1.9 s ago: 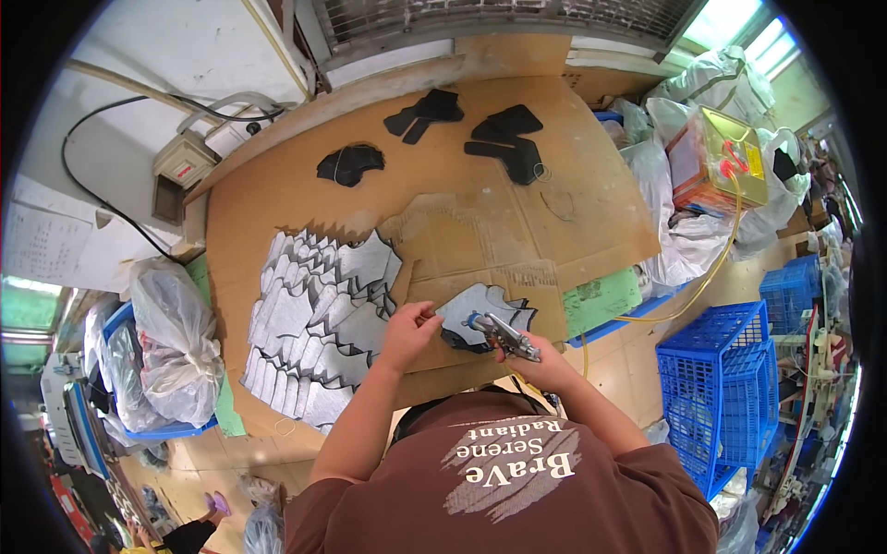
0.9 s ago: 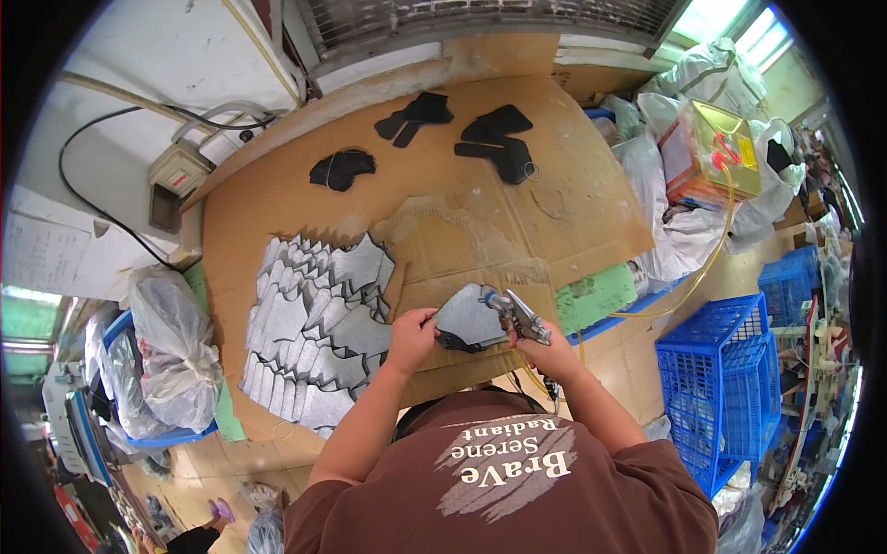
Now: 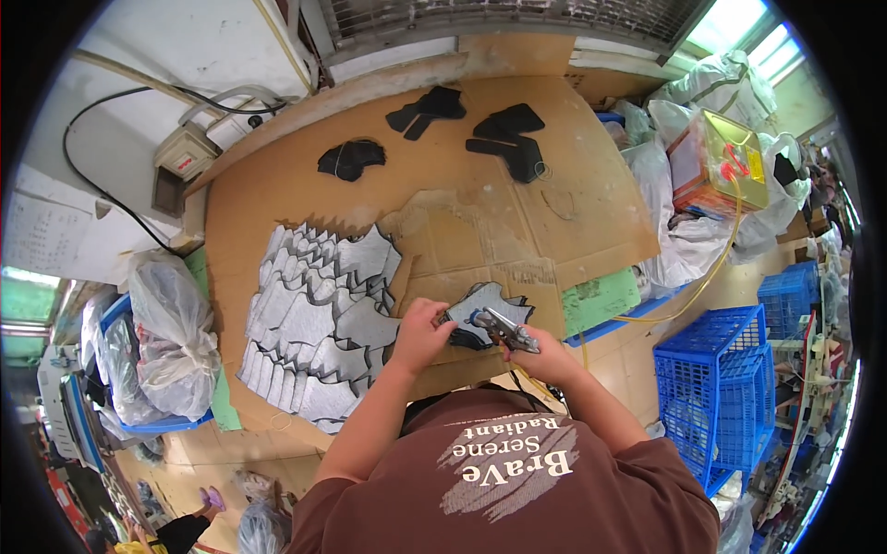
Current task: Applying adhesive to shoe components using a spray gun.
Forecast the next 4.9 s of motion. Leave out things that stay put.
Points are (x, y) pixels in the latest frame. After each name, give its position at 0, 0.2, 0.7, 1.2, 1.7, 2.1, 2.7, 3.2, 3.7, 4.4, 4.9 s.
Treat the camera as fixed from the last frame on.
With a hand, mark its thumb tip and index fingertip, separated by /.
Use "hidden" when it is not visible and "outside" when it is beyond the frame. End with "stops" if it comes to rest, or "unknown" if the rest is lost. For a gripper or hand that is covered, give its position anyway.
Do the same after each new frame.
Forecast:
metal spray gun: (506, 330) (504, 330) (532, 319) (532, 323) (508, 332) (504, 331) (532, 319) (512, 329) (506, 334) (534, 320) (517, 333)
grey fabric shoe piece: (485, 307) (486, 306) (486, 314) (390, 306) (301, 320) (301, 320) (301, 320) hidden hidden hidden hidden
grey fabric shoe piece: hidden hidden hidden (482, 313) (482, 313) (485, 307) (479, 316) (329, 339) (330, 336) (330, 336) hidden
grey fabric shoe piece: hidden hidden hidden hidden hidden hidden hidden (481, 310) (482, 307) (482, 315) (357, 342)
left hand: (446, 325)/(440, 310) (454, 327)/(448, 311) (452, 326)/(448, 311) (358, 326)/(353, 325) (342, 336)/(330, 327) (453, 327)/(447, 307) (442, 320)/(438, 314) (302, 351)/(298, 349) (451, 326)/(441, 307) (451, 325)/(446, 308) (324, 359)/(323, 354)
right hand: (508, 357)/(503, 348) (506, 361)/(501, 349) (525, 346)/(521, 336) (528, 353)/(521, 336) (511, 358)/(506, 349) (506, 358)/(500, 347) (530, 348)/(522, 332) (517, 358)/(508, 345) (506, 361)/(500, 350) (531, 349)/(525, 337) (521, 359)/(514, 349)

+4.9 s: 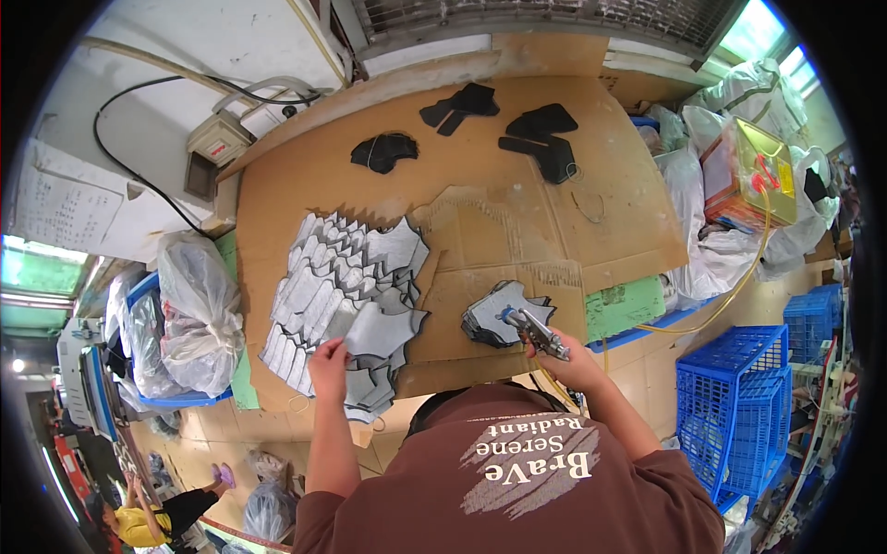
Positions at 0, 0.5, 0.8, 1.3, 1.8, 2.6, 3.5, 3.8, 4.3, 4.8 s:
metal spray gun: (538, 334) (530, 334) (528, 336) (556, 323) (551, 326) (531, 334) (553, 325) (550, 324) (537, 329) (528, 333)
grey fabric shoe piece: (503, 309) (503, 305) (508, 306) (504, 313) (367, 319) (363, 336) (363, 336) hidden hidden hidden
grey fabric shoe piece: hidden hidden hidden hidden (504, 311) (504, 311) (503, 313) (490, 311) (302, 340) (299, 341)
left hand: (346, 346)/(346, 341) (465, 324)/(457, 306) (478, 326)/(472, 304) (476, 323)/(469, 310) (333, 326)/(332, 324) (449, 321)/(442, 306) (476, 322)/(472, 305) (449, 313)/(447, 307) (279, 354)/(276, 350) (461, 326)/(453, 309)

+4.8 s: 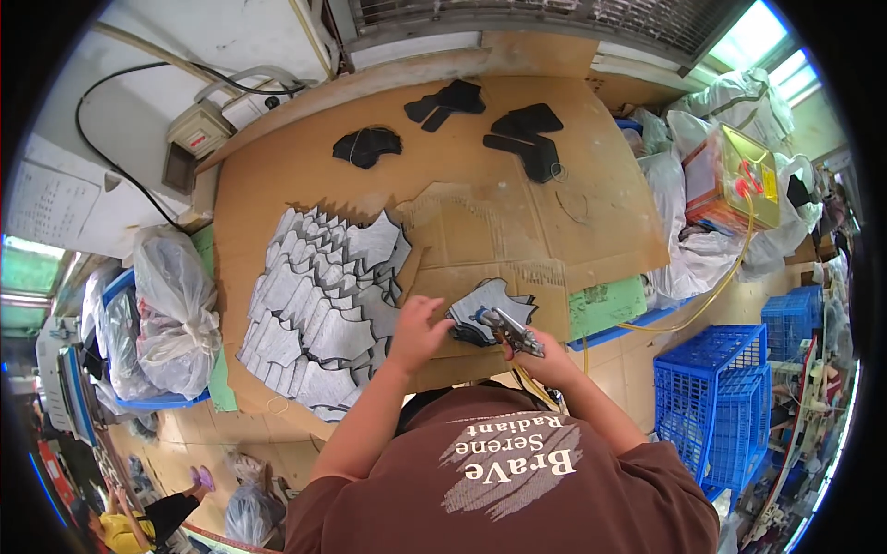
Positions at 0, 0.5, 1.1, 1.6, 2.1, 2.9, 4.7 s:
metal spray gun: (513, 331) (516, 327) (533, 323) (528, 322) (526, 323) (513, 331) (515, 329)
grey fabric shoe piece: (488, 305) (490, 304) (482, 310) (486, 308) (331, 334) (288, 351) hidden
grey fabric shoe piece: hidden hidden hidden hidden (488, 308) (488, 308) (298, 361)
left hand: (444, 324)/(436, 307) (460, 326)/(453, 307) (440, 314)/(435, 310) (459, 314)/(456, 305) (296, 346)/(298, 341) (421, 319)/(413, 304) (269, 367)/(262, 365)
right hand: (515, 358)/(508, 349) (517, 354)/(511, 345) (533, 351)/(525, 336) (527, 353)/(515, 328) (527, 353)/(515, 333) (516, 359)/(508, 348) (520, 355)/(512, 340)

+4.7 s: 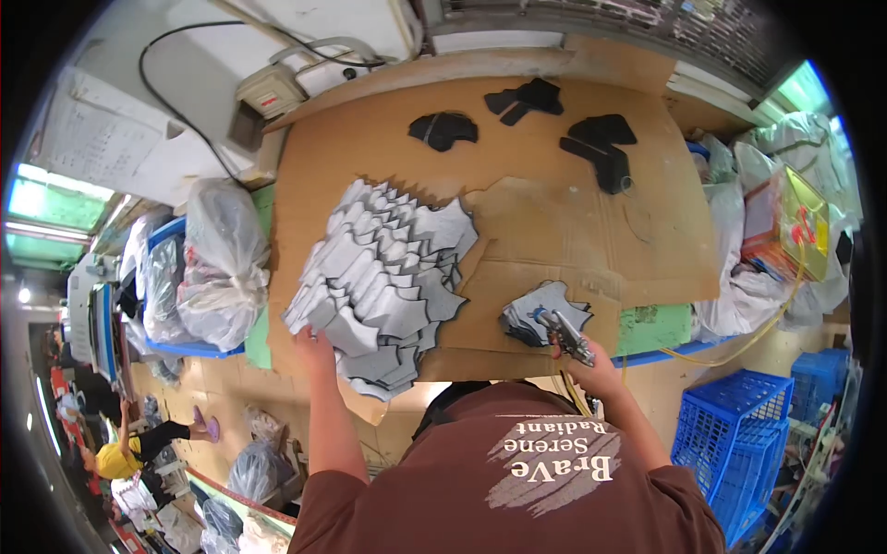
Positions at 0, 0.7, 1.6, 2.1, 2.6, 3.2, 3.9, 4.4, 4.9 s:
metal spray gun: (565, 335) (561, 337) (575, 334) (580, 334) (569, 336) (558, 336) (584, 328) (571, 335) (562, 337)
grey fabric shoe piece: (543, 307) (550, 306) (542, 308) (492, 307) (361, 335) (363, 342) (363, 342) hidden hidden
grey fabric shoe piece: hidden hidden hidden (545, 308) (545, 308) (546, 307) (537, 313) (373, 349) (379, 355)
left hand: (313, 331)/(307, 328) (516, 324)/(512, 302) (498, 313)/(494, 306) (450, 321)/(450, 314) (339, 338)/(336, 333) (514, 321)/(511, 300) (506, 312)/(503, 303) (338, 354)/(339, 351) (494, 327)/(487, 315)

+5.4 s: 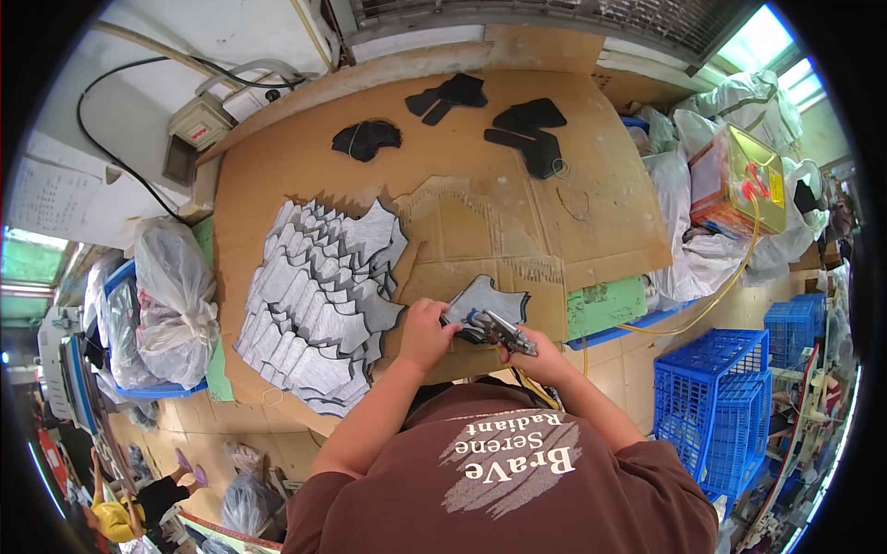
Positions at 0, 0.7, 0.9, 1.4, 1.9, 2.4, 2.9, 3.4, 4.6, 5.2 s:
metal spray gun: (504, 332) (530, 318) (530, 318) (513, 328) (501, 334) (507, 327) (525, 319) (505, 331) (527, 315) (507, 329)
grey fabric shoe piece: (485, 303) (479, 308) (467, 306) (295, 253) (294, 254) (294, 254) (294, 254) hidden hidden hidden
grey fabric shoe piece: hidden hidden hidden (480, 307) (484, 307) (484, 306) (463, 303) (308, 271) (296, 270) hidden
grey fabric shoe piece: hidden hidden hidden hidden hidden hidden hidden (481, 306) (477, 309) (306, 283)
left hand: (457, 331)/(446, 314) (453, 318)/(444, 314) (425, 313)/(420, 308) (276, 266)/(274, 264) (456, 330)/(449, 312) (453, 326)/(449, 310) (420, 305)/(419, 298) (300, 280)/(294, 270) (451, 324)/(445, 318) (290, 295)/(282, 291)
right hand: (507, 357)/(501, 350) (531, 347)/(520, 330) (532, 349)/(520, 330) (520, 357)/(511, 345) (507, 359)/(502, 353) (510, 352)/(504, 344) (526, 349)/(515, 330) (509, 357)/(505, 348) (525, 346)/(516, 332) (511, 356)/(507, 348)

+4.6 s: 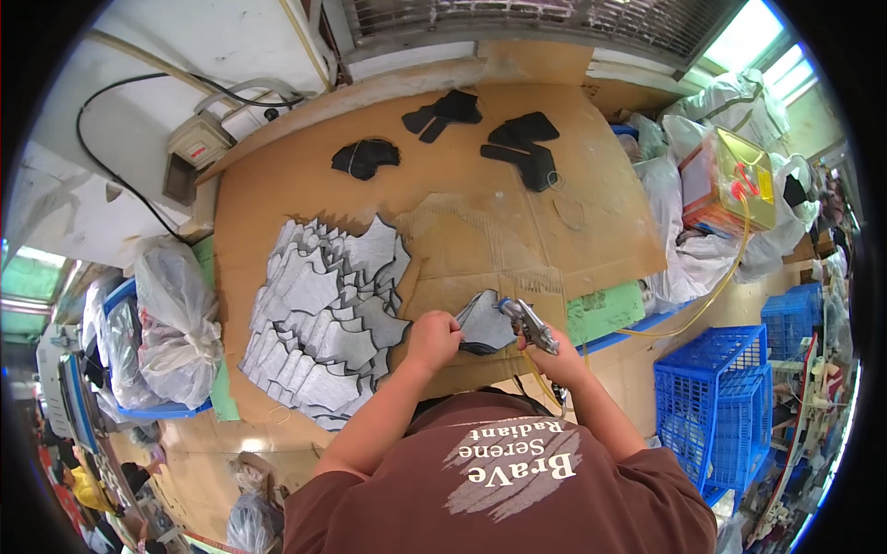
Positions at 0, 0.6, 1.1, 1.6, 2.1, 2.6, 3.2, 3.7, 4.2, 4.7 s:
metal spray gun: (532, 325) (514, 339) (507, 344) (529, 329) (531, 334) (509, 344) (513, 342) (531, 330) (521, 337) (512, 341)
grey fabric shoe piece: (484, 321) (314, 299) (314, 301) (314, 301) hidden hidden hidden hidden hidden hidden
grey fabric shoe piece: hidden (485, 319) (490, 317) (485, 320) (415, 303) (324, 313) (324, 313) (324, 313) hidden hidden
grey fabric shoe piece: hidden hidden hidden hidden (483, 321) (483, 321) (487, 319) (483, 321) (344, 321) (329, 323)
left hand: (458, 337)/(452, 331) (297, 311)/(289, 308) (461, 337)/(453, 324) (458, 334)/(452, 325) (378, 321)/(377, 319) (428, 337)/(421, 327) (457, 340)/(450, 327) (455, 332)/(451, 328) (312, 334)/(311, 331) (429, 326)/(421, 316)
right hand: (532, 355)/(522, 342) (519, 366)/(514, 358) (511, 370)/(509, 363) (528, 357)/(523, 346) (532, 361)/(522, 345) (514, 369)/(508, 361) (517, 367)/(510, 357) (531, 357)/(523, 346) (527, 364)/(519, 353) (516, 367)/(510, 358)

